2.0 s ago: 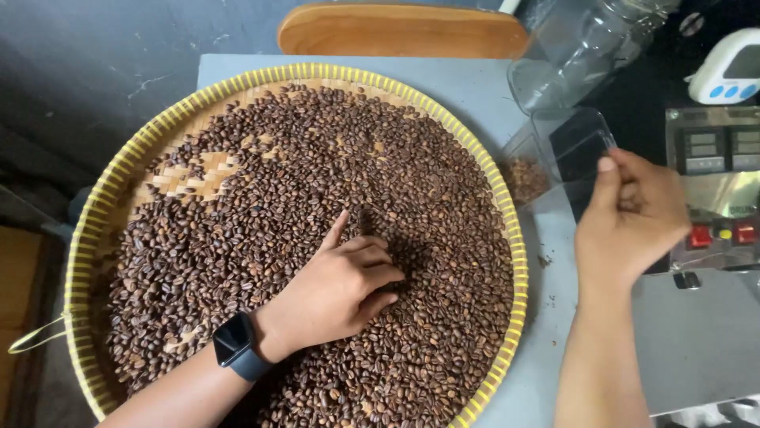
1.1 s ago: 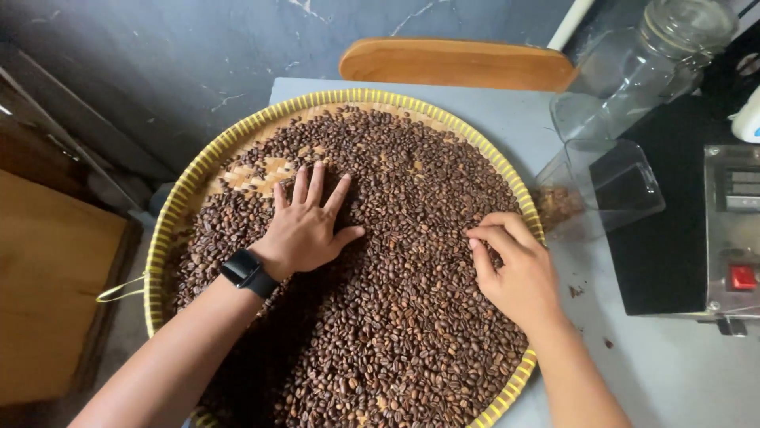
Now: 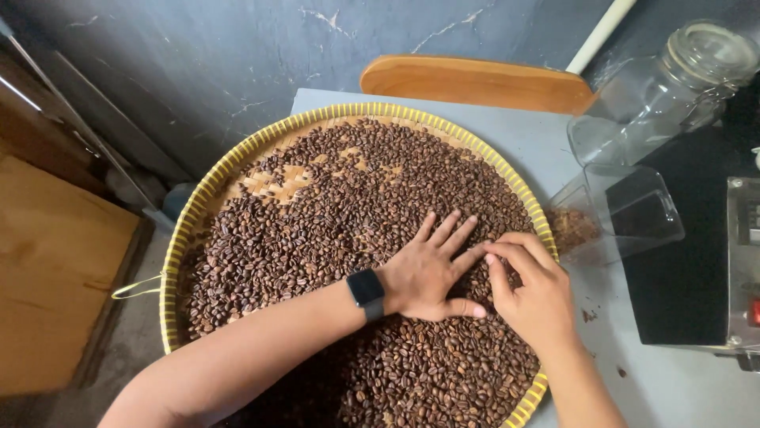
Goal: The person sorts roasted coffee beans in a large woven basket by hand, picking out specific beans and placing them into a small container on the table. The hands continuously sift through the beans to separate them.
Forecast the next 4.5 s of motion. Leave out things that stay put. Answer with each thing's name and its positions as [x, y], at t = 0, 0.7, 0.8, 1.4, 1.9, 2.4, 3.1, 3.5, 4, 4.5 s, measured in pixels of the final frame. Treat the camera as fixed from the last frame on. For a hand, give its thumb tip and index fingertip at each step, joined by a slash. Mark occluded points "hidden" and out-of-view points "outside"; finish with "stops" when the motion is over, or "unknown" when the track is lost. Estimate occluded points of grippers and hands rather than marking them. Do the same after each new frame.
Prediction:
pile of roasted coffee beans: [362, 283] [362, 285] [364, 283] [363, 273] [360, 271] [346, 276] stops
left hand: [492, 316]/[488, 246] [403, 266]/[395, 200] [393, 240]/[377, 183] [369, 216]/[356, 164] [349, 211]/[355, 188] [348, 202]/[346, 199] [353, 212]/[358, 188] stops
right hand: [490, 257]/[485, 250] [484, 260]/[481, 254] [484, 262]/[481, 255] [474, 281]/[470, 274] [475, 279]/[471, 272] [458, 277]/[456, 271] [445, 267]/[444, 264] [441, 264]/[446, 265] [647, 193]/[646, 197] [481, 232]/[473, 229]

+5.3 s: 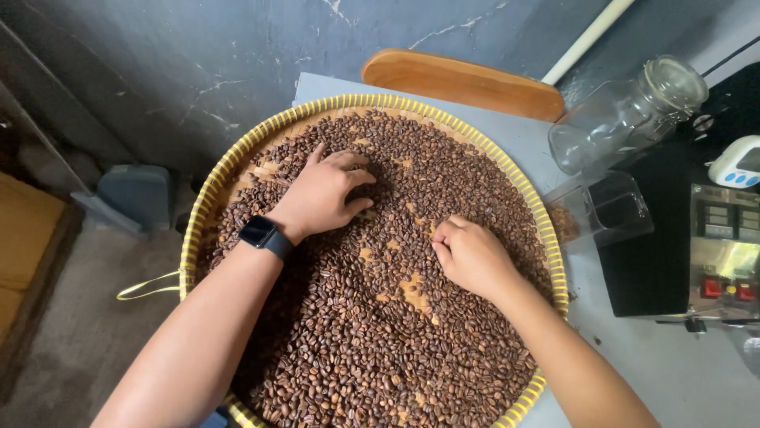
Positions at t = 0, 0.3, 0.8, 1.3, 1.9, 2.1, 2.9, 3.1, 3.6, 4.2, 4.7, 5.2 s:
left hand: [367, 205]/[369, 183] [365, 209]/[368, 185] [369, 210]/[370, 186] [372, 202]/[369, 181] [372, 201]/[367, 181] [372, 202]/[368, 181] [348, 192]/[344, 164] [349, 196]/[346, 165] [352, 198]/[349, 166] [355, 202]/[352, 171] stops
right hand: [436, 247]/[438, 246] [453, 240]/[449, 243] [635, 205]/[629, 203] [628, 212]/[636, 201] [468, 233]/[463, 228] [465, 232]/[464, 228] [472, 223]/[474, 219] [492, 209]/[496, 205] [614, 206]/[615, 203] [585, 210]/[578, 211] [512, 248]/[505, 241] [507, 244]/[505, 243]

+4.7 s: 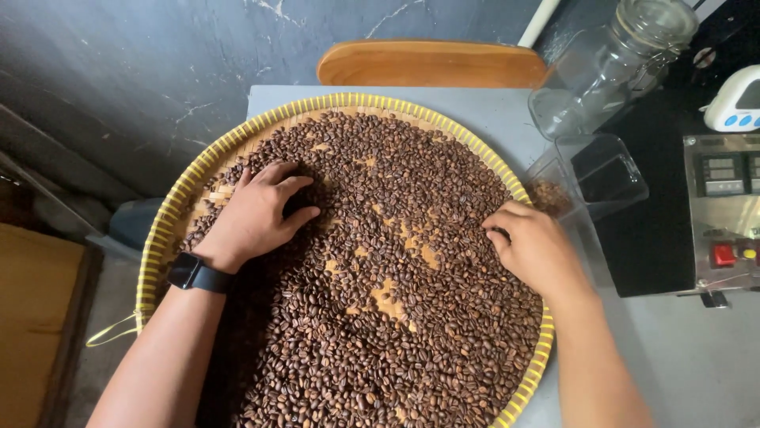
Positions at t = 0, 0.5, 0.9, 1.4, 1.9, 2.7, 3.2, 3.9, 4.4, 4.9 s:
pile of roasted coffee beans: [349, 269] [349, 269] [349, 269] [349, 269] [349, 269] [349, 269] [357, 276] [357, 277] [359, 280] [368, 285]
left hand: [316, 213]/[312, 181] [315, 213]/[313, 182] [315, 214]/[311, 181] [317, 216]/[315, 182] [318, 217]/[314, 182] [317, 215]/[314, 183] [346, 224]/[355, 199] [381, 219]/[342, 171] [421, 427]/[456, 382] [366, 380]/[383, 311]
right hand: [493, 236]/[486, 228] [486, 232]/[484, 231] [603, 191]/[608, 206] [608, 186]/[612, 184] [572, 201]/[575, 199] [514, 206]/[517, 199] [466, 234]/[464, 232] [442, 255]/[450, 244] [441, 250]/[452, 239] [446, 252]/[454, 239]

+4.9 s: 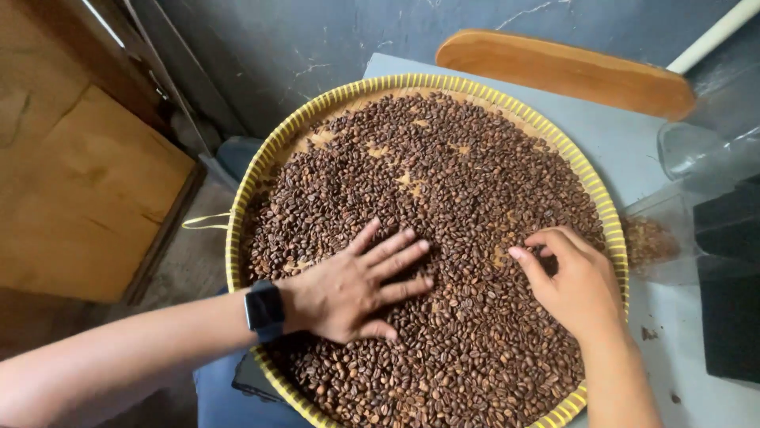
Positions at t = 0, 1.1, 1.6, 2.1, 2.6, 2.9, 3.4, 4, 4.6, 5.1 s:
pile of roasted coffee beans: [427, 259] [422, 253] [416, 255] [411, 252] [418, 253] [421, 259] [420, 261] [424, 257] [418, 247] [411, 242]
left hand: [403, 340]/[438, 285] [466, 349]/[498, 285] [435, 188]/[419, 124] [546, 244]/[534, 171] outside/[532, 382] [473, 318]/[501, 256] [482, 216]/[482, 156] [454, 280]/[463, 209] [444, 255]/[461, 233] [460, 281]/[462, 281]
right hand: [516, 254]/[527, 245] [513, 253]/[524, 247] [513, 253]/[524, 246] [536, 235]/[549, 227] [543, 232]/[553, 230] [541, 234]/[554, 232] [539, 236]/[549, 232] [504, 276]/[495, 257] [487, 283]/[484, 271] [756, 230]/outside

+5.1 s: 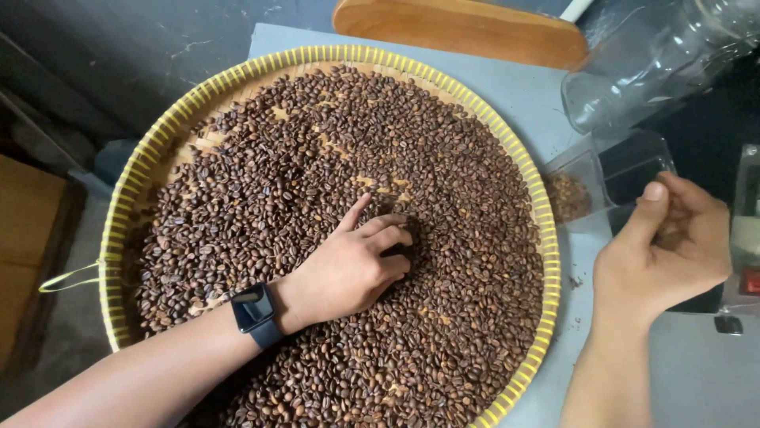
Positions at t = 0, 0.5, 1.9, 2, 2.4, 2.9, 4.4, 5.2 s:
left hand: [400, 281]/[402, 280] [404, 280]/[404, 279] [433, 301]/[429, 281] [432, 297]/[429, 264] [421, 316]/[437, 265] [405, 296]/[412, 278] [403, 293]/[410, 275] [403, 279]/[409, 267]
right hand: [663, 187]/[666, 182] [649, 183]/[674, 165] [430, 299]/[428, 296] [444, 273]/[444, 265] [669, 186]/[671, 182] [576, 209]/[572, 208] [644, 194]/[653, 184] [496, 250]/[484, 242]

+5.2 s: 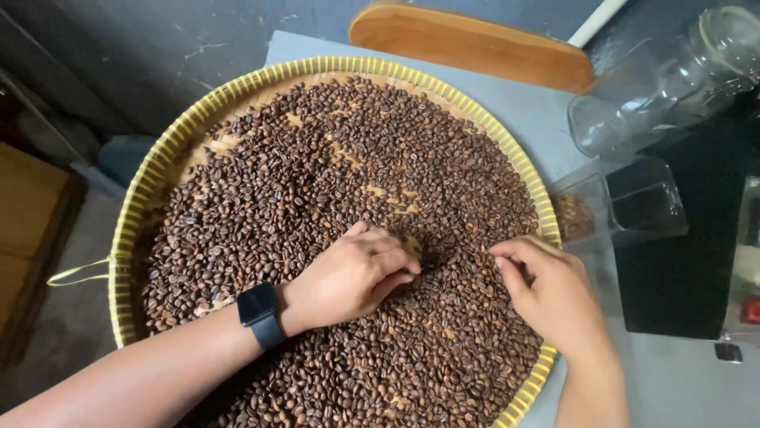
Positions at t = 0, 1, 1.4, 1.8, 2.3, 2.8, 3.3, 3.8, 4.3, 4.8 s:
left hand: [411, 287]/[418, 276] [411, 315]/[429, 290] [350, 205]/[319, 140] [421, 344]/[440, 250] [399, 294]/[415, 300] [370, 223]/[369, 205] [376, 240]/[386, 208] [382, 256]/[388, 242] [380, 257]/[386, 244] [375, 264]/[384, 250]
right hand: [503, 263]/[491, 255] [669, 209]/[680, 200] [499, 244]/[504, 213] [465, 269]/[459, 231] [470, 261]/[466, 250] [463, 269]/[465, 256] [402, 328]/[396, 311] [400, 327]/[382, 307] [399, 323]/[398, 321] [624, 223]/[636, 224]

